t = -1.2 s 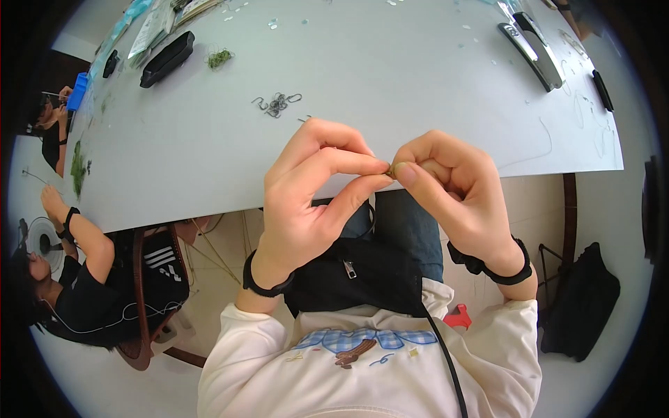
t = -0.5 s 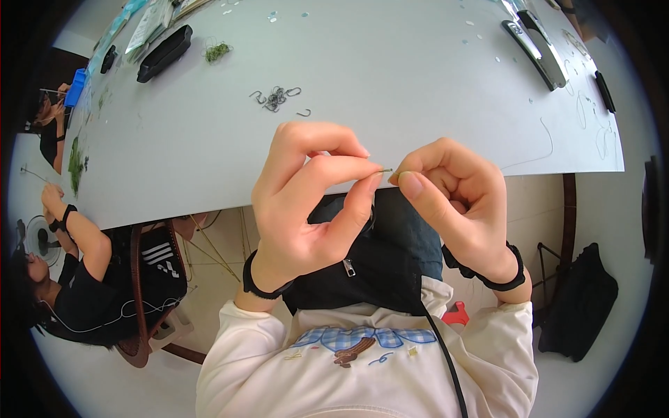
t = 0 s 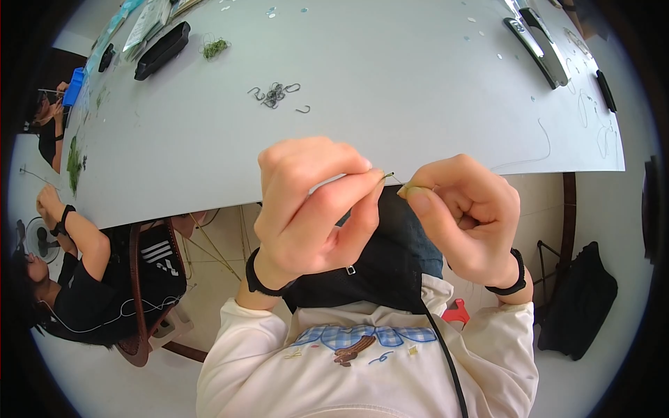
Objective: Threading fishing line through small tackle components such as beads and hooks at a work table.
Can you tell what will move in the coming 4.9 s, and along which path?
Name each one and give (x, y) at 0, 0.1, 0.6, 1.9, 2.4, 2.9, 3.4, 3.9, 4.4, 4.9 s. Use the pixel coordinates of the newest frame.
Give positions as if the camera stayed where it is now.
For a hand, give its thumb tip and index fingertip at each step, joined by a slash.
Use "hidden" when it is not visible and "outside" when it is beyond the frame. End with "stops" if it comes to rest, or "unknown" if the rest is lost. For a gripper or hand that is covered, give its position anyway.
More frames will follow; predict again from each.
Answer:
small metal fishing hook: (387, 176) (386, 177) (380, 172) (377, 188) (377, 184) (364, 180) (372, 190) (375, 208) (375, 219) (371, 216)
thin green fishing line: (401, 184) (407, 188) (401, 201) (386, 187) (385, 186) (377, 189) (381, 198) (385, 210) (383, 218) (380, 213)
left hand: (364, 179)/(374, 174) (363, 176)/(374, 173) (358, 171)/(367, 173) (363, 189)/(364, 198) (355, 194)/(353, 189) (348, 184)/(344, 184) (355, 189)/(347, 193) (355, 198)/(351, 201) (357, 208)/(353, 213) (355, 207)/(356, 214)
right hand: (416, 197)/(421, 198) (422, 200)/(426, 199) (416, 257)/(419, 253) (406, 193)/(402, 190) (402, 195)/(398, 186) (393, 203)/(397, 199) (387, 211)/(392, 209) (398, 219)/(399, 210) (395, 225)/(399, 218) (394, 222)/(396, 217)

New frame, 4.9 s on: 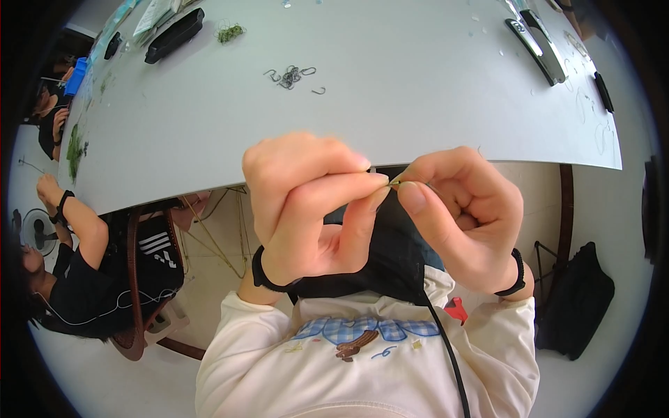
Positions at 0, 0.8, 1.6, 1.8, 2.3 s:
small metal fishing hook: (392, 184) (383, 183) (352, 106) (361, 104) (349, 92)
thin green fishing line: (399, 183) (391, 192) (437, 75) (453, 60) (447, 65)
left hand: (375, 178)/(381, 179) (371, 176)/(365, 181) (343, 111)/(337, 120) (347, 106)/(351, 117) (340, 105)/(343, 105)
right hand: (411, 194)/(413, 189) (399, 210)/(404, 204) (536, 57)/(521, 57) (545, 33)/(540, 42) (544, 86)/(559, 49)

